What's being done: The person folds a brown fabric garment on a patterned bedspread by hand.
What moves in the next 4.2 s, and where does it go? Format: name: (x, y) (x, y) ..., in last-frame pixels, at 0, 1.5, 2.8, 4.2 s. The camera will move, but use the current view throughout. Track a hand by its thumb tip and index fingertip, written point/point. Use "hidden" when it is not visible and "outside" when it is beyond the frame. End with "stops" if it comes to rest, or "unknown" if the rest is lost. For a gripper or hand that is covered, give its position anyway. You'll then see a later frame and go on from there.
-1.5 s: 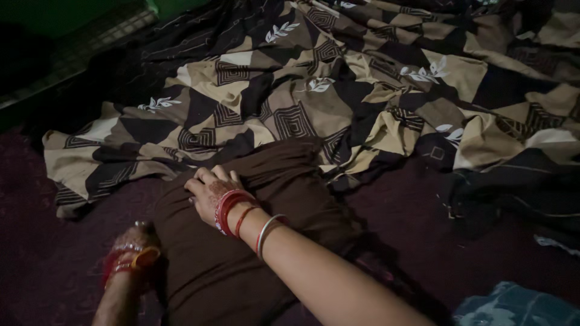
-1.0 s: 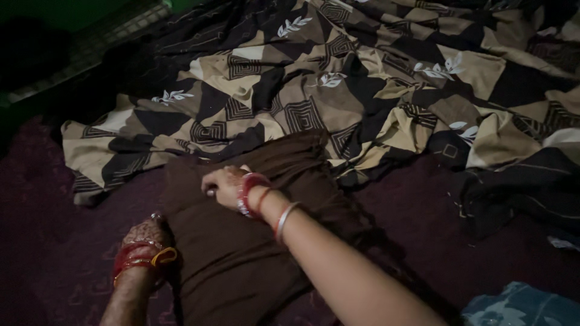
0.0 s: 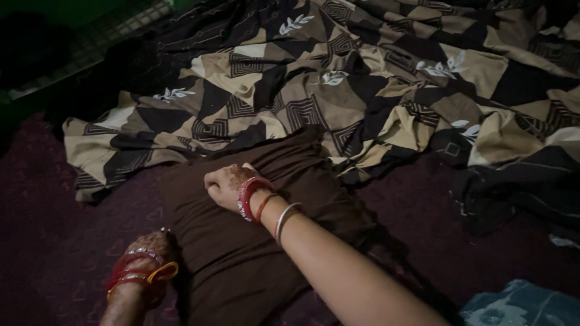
left hand: (153, 262)/(152, 251) (186, 234)/(173, 222) (188, 227)/(175, 221) (212, 212)/(206, 196)
right hand: (212, 188)/(210, 189) (222, 170)/(215, 160) (227, 175)/(224, 170) (239, 171)/(258, 152)

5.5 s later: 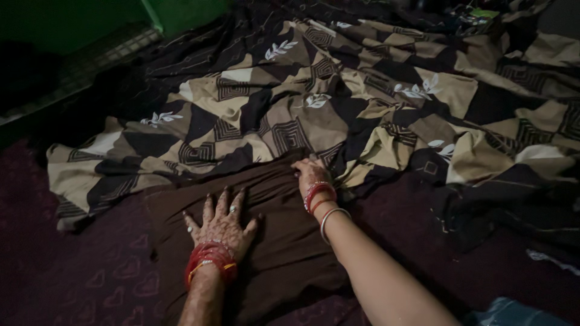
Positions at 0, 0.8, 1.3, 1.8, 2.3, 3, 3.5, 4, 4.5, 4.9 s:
brown fabric garment: (246, 240) (243, 239) (245, 241) (248, 237) (246, 239) (244, 240) (240, 238) (239, 238) stops
left hand: (259, 218)/(241, 189) (257, 221)/(238, 192) (257, 219)/(240, 190) (258, 217)/(240, 188) (258, 218)/(241, 190) (255, 221)/(240, 190) (252, 219)/(238, 190) (249, 220)/(236, 190) (248, 221)/(233, 194) (250, 220)/(230, 195)
right hand: (304, 172)/(294, 165) (299, 169)/(307, 169) (303, 174)/(311, 168) (296, 163)/(298, 163) (299, 168)/(303, 173) (299, 173)/(314, 164) (300, 167)/(296, 150) (294, 167)/(290, 167) (291, 167)/(290, 164) (293, 174)/(292, 168)

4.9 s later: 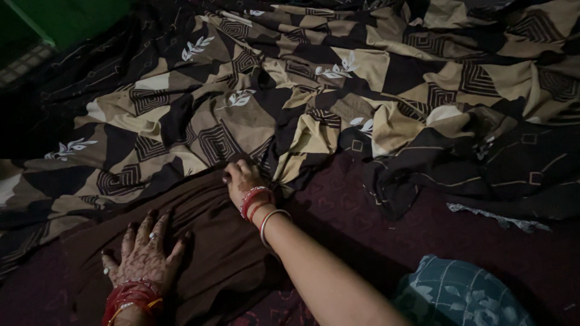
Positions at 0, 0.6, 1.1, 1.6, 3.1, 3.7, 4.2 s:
left hand: (189, 238)/(163, 216) (188, 239)/(167, 214) (189, 236)/(162, 216) (185, 239)/(162, 217) (173, 293)/(177, 280) (179, 321)/(180, 304) outside/(160, 296)
right hand: (230, 178)/(228, 172) (238, 174)/(235, 172) (213, 185)/(211, 182) (219, 192)/(213, 187) (200, 272)/(191, 271) (202, 304)/(197, 296) (181, 310)/(161, 285)

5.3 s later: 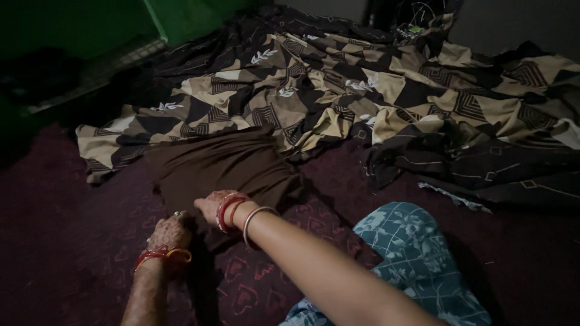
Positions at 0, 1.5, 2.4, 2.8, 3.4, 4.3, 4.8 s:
left hand: (186, 228)/(188, 220) (179, 229)/(162, 223) (180, 231)/(161, 214) (177, 217)/(168, 203) (178, 218)/(170, 205) (183, 211)/(179, 194) (184, 218)/(184, 213)
right hand: (205, 210)/(204, 208) (178, 211)/(178, 208) (182, 207)/(173, 197) (177, 199)/(173, 194) (184, 204)/(184, 204) (202, 188)/(197, 185) (207, 192)/(199, 184)

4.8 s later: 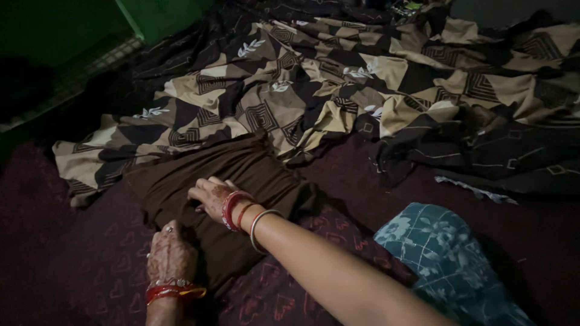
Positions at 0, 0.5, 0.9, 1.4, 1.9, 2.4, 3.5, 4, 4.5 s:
brown fabric garment: (217, 201) (215, 198) (221, 198) (214, 199) (215, 189) (207, 200) (209, 201) stops
left hand: (178, 238)/(178, 233) (187, 241)/(182, 237) (220, 213)/(218, 192) (225, 197)/(224, 188) (234, 202)/(225, 191) (252, 188)/(251, 183) (252, 184)/(251, 182) (257, 184)/(256, 179) (259, 182)/(261, 180)
right hand: (201, 206)/(191, 198) (214, 215)/(206, 217) (232, 185)/(216, 180) (235, 182)/(231, 180) (247, 188)/(236, 178) (260, 167)/(257, 164) (269, 171)/(261, 168) (268, 172)/(262, 169) (285, 168)/(285, 168)

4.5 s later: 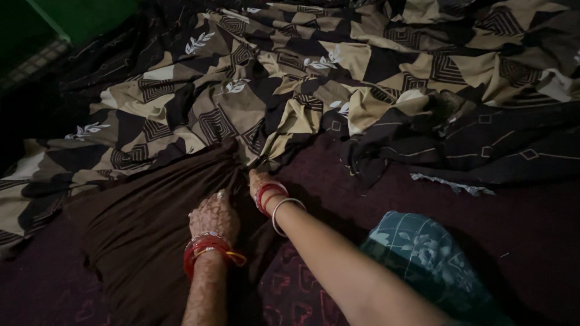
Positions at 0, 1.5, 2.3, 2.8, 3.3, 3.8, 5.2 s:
brown fabric garment: (175, 231) (175, 228) (181, 226) (182, 231) (185, 234) stops
left hand: (225, 202)/(227, 198) (229, 220)/(226, 218) (221, 201)/(221, 183) (213, 187)/(210, 176) (224, 201)/(219, 190) (229, 200)/(223, 202) (210, 196)/(205, 189)
right hand: (256, 177)/(256, 176) (273, 212)/(273, 208) (250, 174)/(240, 171) (252, 176)/(245, 172) (248, 180)/(248, 181) (251, 179)/(255, 171) (246, 168)/(239, 167)

